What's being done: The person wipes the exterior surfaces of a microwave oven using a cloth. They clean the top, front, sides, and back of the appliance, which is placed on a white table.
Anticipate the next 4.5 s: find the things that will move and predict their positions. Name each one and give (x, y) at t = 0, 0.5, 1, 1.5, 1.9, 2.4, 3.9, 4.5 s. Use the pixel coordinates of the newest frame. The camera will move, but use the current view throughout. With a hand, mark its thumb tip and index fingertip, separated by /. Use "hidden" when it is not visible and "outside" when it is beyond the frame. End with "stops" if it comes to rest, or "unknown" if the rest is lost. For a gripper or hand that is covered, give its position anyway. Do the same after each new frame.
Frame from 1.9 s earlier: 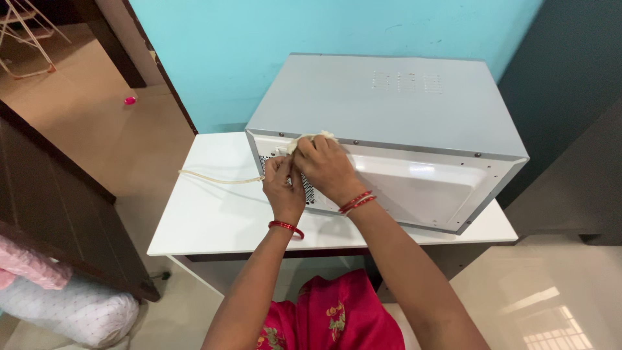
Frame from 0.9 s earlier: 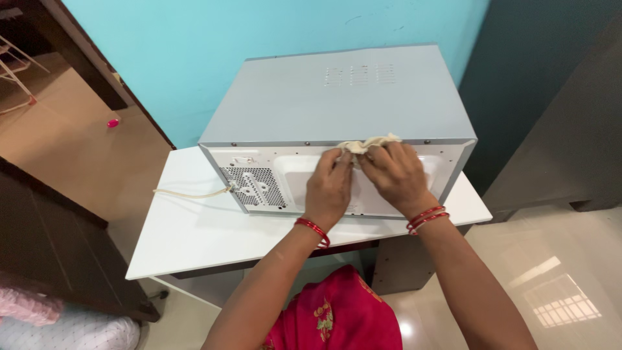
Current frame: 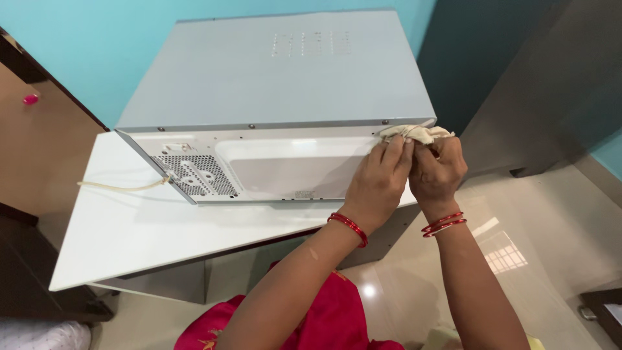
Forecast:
cream cleaning cloth: (416, 134) (411, 155) (401, 173) (395, 184) (396, 185) (380, 199) (326, 205) (285, 205)
left hand: (402, 168)/(409, 140) (408, 187)/(414, 163) (397, 205)/(402, 184) (389, 215)/(393, 196) (387, 219)/(391, 198) (366, 230)/(367, 207) (314, 236)/(316, 207) (283, 240)/(272, 208)
right hand: (411, 141)/(415, 143) (414, 162)/(419, 163) (406, 181)/(409, 180) (398, 192)/(401, 191) (396, 193)/(399, 194) (386, 205)/(383, 204) (332, 212)/(331, 204) (288, 214)/(286, 206)

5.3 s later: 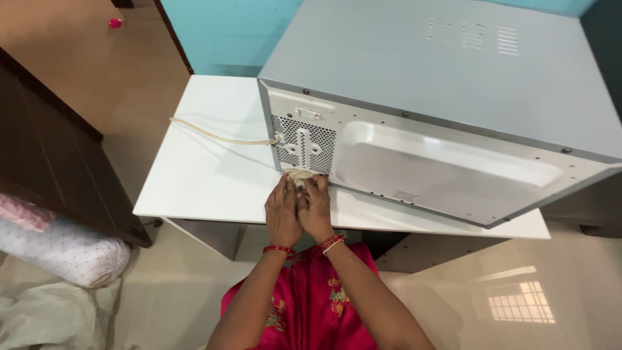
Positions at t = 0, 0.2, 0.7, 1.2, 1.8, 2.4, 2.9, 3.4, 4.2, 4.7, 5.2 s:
cream cleaning cloth: (300, 177) (289, 176) (300, 178) (352, 194) (415, 209) (498, 233) (571, 201) (507, 213) (506, 205) (491, 204) (453, 217)
left hand: (300, 203)/(288, 179) (292, 200)/(279, 178) (296, 196)/(291, 180) (352, 208)/(344, 190) (415, 226)/(406, 205) (486, 255)/(490, 230) (504, 211)/(535, 187) (469, 220)/(486, 205) (467, 214)/(483, 204) (459, 211)/(477, 197) (434, 223)/(443, 214)
right hand: (303, 196)/(301, 178) (296, 196)/(293, 176) (305, 196)/(304, 180) (356, 206)/(358, 193) (419, 224)/(421, 212) (492, 245)/(500, 235) (529, 205)/(539, 197) (485, 217)/(488, 212) (486, 214)/(488, 211) (464, 210)/(470, 207) (443, 224)/(447, 222)

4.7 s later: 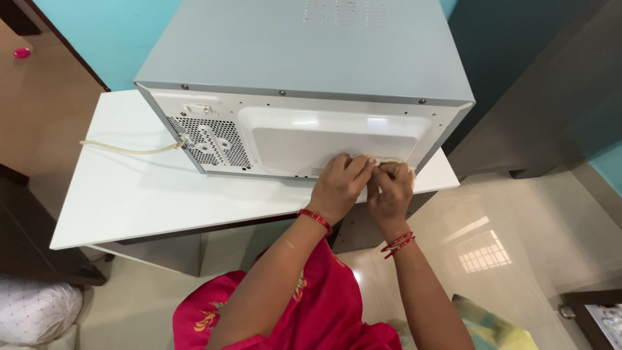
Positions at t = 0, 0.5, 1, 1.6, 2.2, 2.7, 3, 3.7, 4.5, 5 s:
cream cleaning cloth: (388, 163) (368, 184) (354, 140) (349, 170) (341, 182) (340, 136) (332, 151) (329, 172) (299, 138) (298, 168)
left hand: (361, 175)/(372, 159) (352, 193)/(357, 183) (341, 160)/(347, 143) (327, 181)/(336, 168) (324, 193)/(330, 185) (322, 149)/(327, 136) (315, 163)/(321, 152) (314, 184)/(319, 175) (284, 148)/(286, 141) (281, 180)/(284, 172)
right hand: (371, 174)/(373, 170) (363, 193)/(365, 190) (357, 154)/(353, 148) (342, 178)/(340, 174) (338, 192)/(336, 187) (338, 148)/(333, 141) (329, 161)/(327, 156) (328, 183)/(324, 178) (296, 145)/(289, 141) (294, 177)/(289, 174)

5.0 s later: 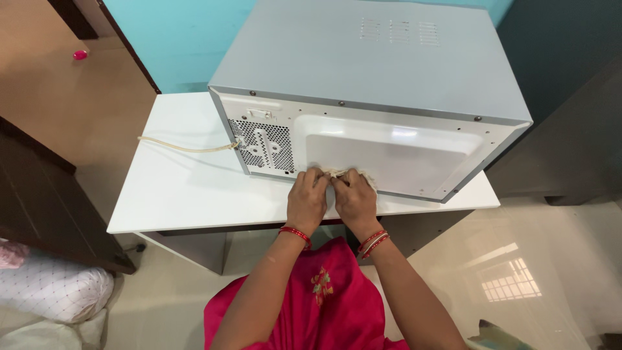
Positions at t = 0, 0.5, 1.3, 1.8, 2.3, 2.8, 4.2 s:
cream cleaning cloth: (341, 175) (340, 162) (321, 171) (322, 174) (334, 111) (300, 157) (352, 102)
left hand: (324, 185)/(328, 177) (319, 172)/(320, 170) (299, 179)/(301, 172) (298, 186)/(300, 180) (299, 140)/(298, 131) (294, 176)/(292, 169) (320, 138)/(315, 119)
right hand: (336, 183)/(332, 180) (332, 174)/(328, 170) (314, 182)/(308, 176) (315, 189)/(307, 180) (307, 137)/(300, 122) (303, 184)/(297, 177) (331, 134)/(327, 126)

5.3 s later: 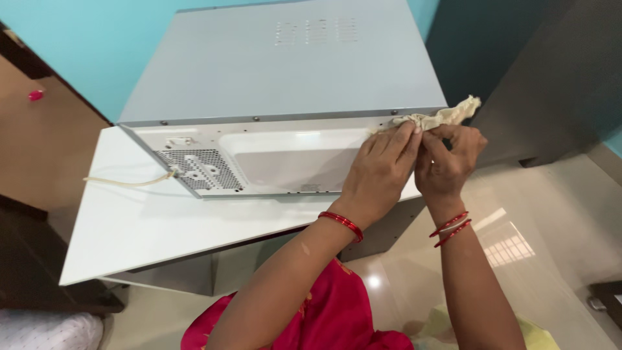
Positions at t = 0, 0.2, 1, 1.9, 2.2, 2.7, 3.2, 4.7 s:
cream cleaning cloth: (434, 119) (433, 131) (417, 176) (395, 195) (393, 197) (346, 196) (277, 196) (238, 201)
left hand: (407, 161)/(417, 129) (419, 163)/(426, 136) (404, 201)/(406, 183) (381, 216)/(385, 201) (375, 218)/(380, 200) (340, 219)/(343, 198) (278, 221)/(278, 198) (211, 211)/(217, 208)
right hand: (421, 134)/(421, 136) (422, 142)/(427, 144) (410, 183)/(415, 183) (392, 200)/(394, 200) (388, 201)/(388, 200) (352, 202)/(350, 199) (290, 204)/(286, 201) (255, 196)/(254, 194)

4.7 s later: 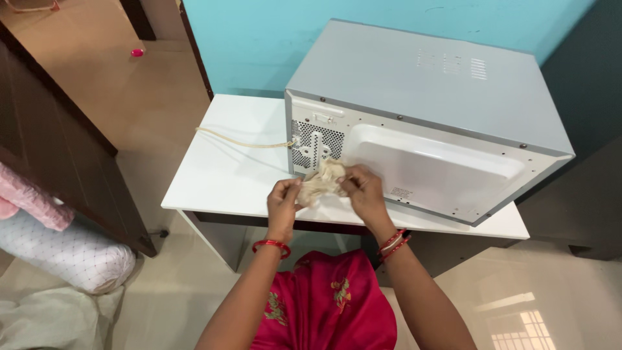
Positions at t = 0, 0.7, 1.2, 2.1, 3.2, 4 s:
cream cleaning cloth: (323, 181) (326, 99) (296, 126) (348, 116) (332, 146) (295, 137)
left hand: (298, 182)/(301, 182) (306, 133)/(297, 117) (303, 148)/(283, 131) (365, 170)/(342, 135) (333, 182)/(311, 160) (314, 166)/(290, 150)
right hand: (340, 180)/(339, 178) (310, 139)/(311, 105) (300, 156)/(284, 130) (344, 152)/(345, 121) (324, 181)/(318, 158) (305, 172)/(296, 149)

